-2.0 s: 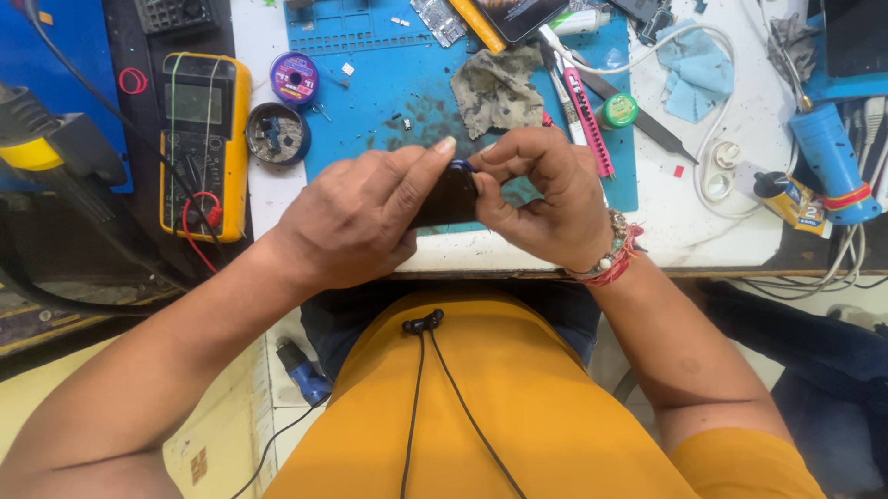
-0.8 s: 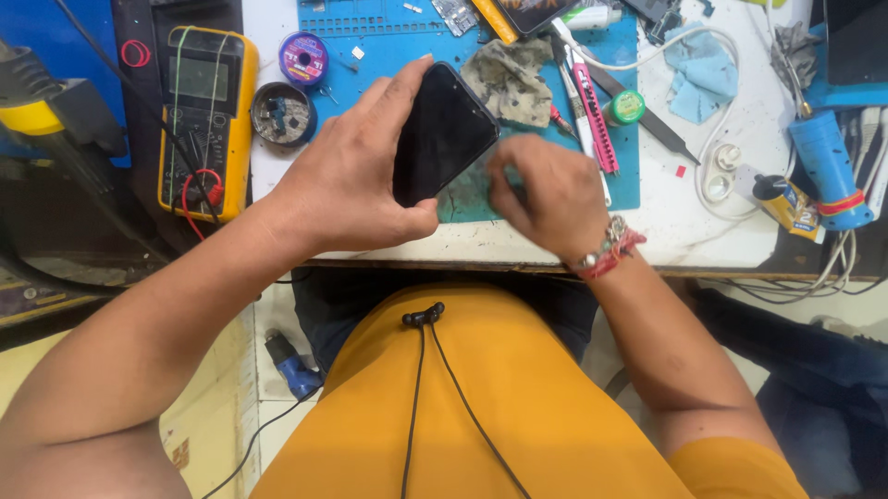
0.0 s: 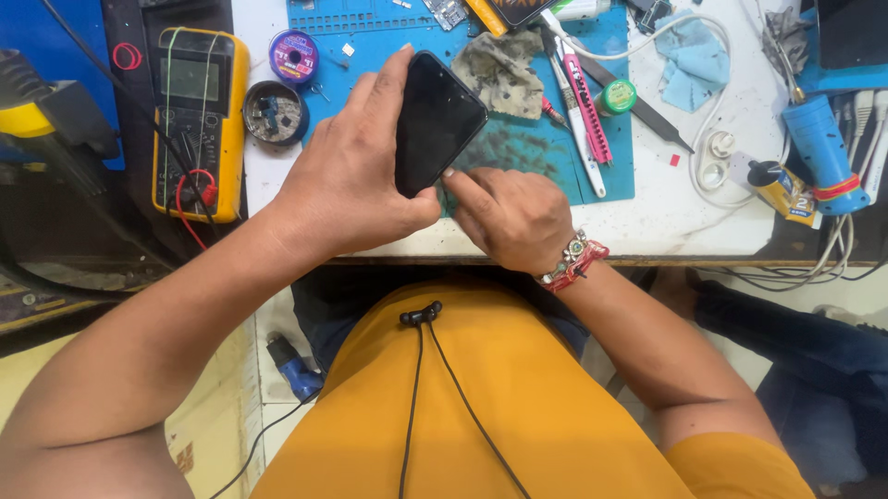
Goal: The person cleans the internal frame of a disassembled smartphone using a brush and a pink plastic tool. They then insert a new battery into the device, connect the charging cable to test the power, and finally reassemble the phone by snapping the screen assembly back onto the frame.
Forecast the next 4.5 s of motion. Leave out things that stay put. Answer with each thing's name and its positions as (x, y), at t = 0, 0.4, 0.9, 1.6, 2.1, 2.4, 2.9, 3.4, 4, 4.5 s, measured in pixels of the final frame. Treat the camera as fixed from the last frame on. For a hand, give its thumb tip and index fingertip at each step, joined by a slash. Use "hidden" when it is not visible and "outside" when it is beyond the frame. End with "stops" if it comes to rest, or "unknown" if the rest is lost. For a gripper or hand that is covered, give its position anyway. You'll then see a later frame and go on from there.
dark blue smartphone: (420, 141) (422, 150) (421, 152) (420, 162) (424, 166) (427, 161) (429, 157) (426, 155) (426, 162) (430, 162)
left hand: (429, 192)/(401, 44) (428, 199)/(404, 60) (425, 205)/(414, 72) (421, 216)/(427, 84) (425, 219)/(427, 86) (428, 216)/(429, 81) (429, 211)/(429, 73) (424, 213)/(435, 67) (419, 218)/(436, 77) (427, 215)/(443, 81)
right hand: (459, 200)/(451, 171) (458, 202)/(448, 176) (472, 199)/(480, 198) (474, 200)/(476, 207) (482, 209)/(476, 207) (478, 208)/(482, 206) (482, 193)/(498, 198) (478, 191)/(493, 196) (471, 194)/(489, 191) (476, 196)/(492, 202)

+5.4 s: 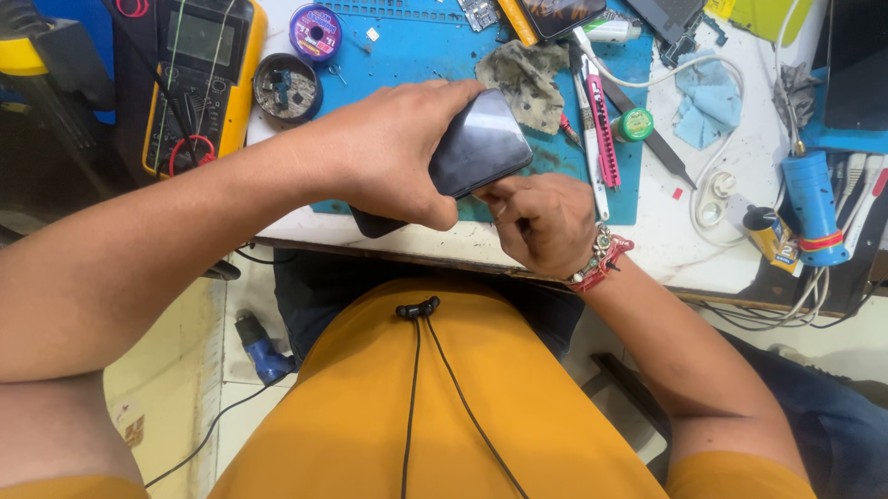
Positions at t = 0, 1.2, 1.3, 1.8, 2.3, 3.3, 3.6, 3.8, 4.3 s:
dark blue smartphone: (451, 161) (449, 173) (449, 175) (448, 132) (443, 89) (453, 100) (459, 101) (461, 101) (419, 90)
left hand: (441, 210)/(473, 93) (442, 218)/(470, 115) (442, 220)/(471, 116) (452, 175)/(438, 53) (470, 105)/(442, 42) (483, 95)/(454, 57) (487, 87)/(463, 56) (487, 86)/(468, 59) (426, 98)/(416, 43)
right hand: (492, 199)/(508, 206) (488, 217)/(503, 221) (488, 220)/(499, 224) (498, 188)/(505, 187) (451, 200)/(487, 133) (436, 196)/(443, 173) (441, 198)/(451, 172) (444, 196)/(453, 172) (458, 191)/(450, 162)

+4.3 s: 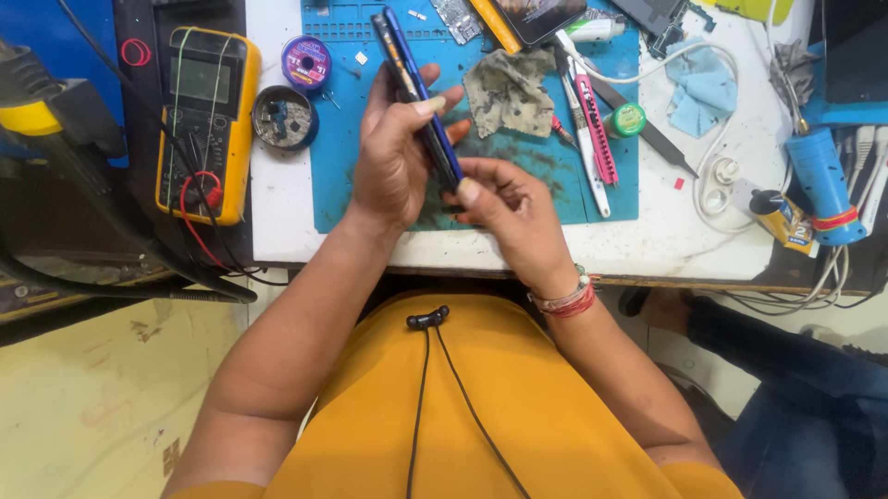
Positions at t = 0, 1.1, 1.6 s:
dark blue smartphone: (419, 101) (394, 157) (379, 153)
left hand: (425, 109)/(413, 56) (280, 126)/(394, 110) (300, 147)/(402, 105)
right hand: (462, 194)/(454, 166) (453, 192)/(480, 176) (393, 167)/(418, 113)

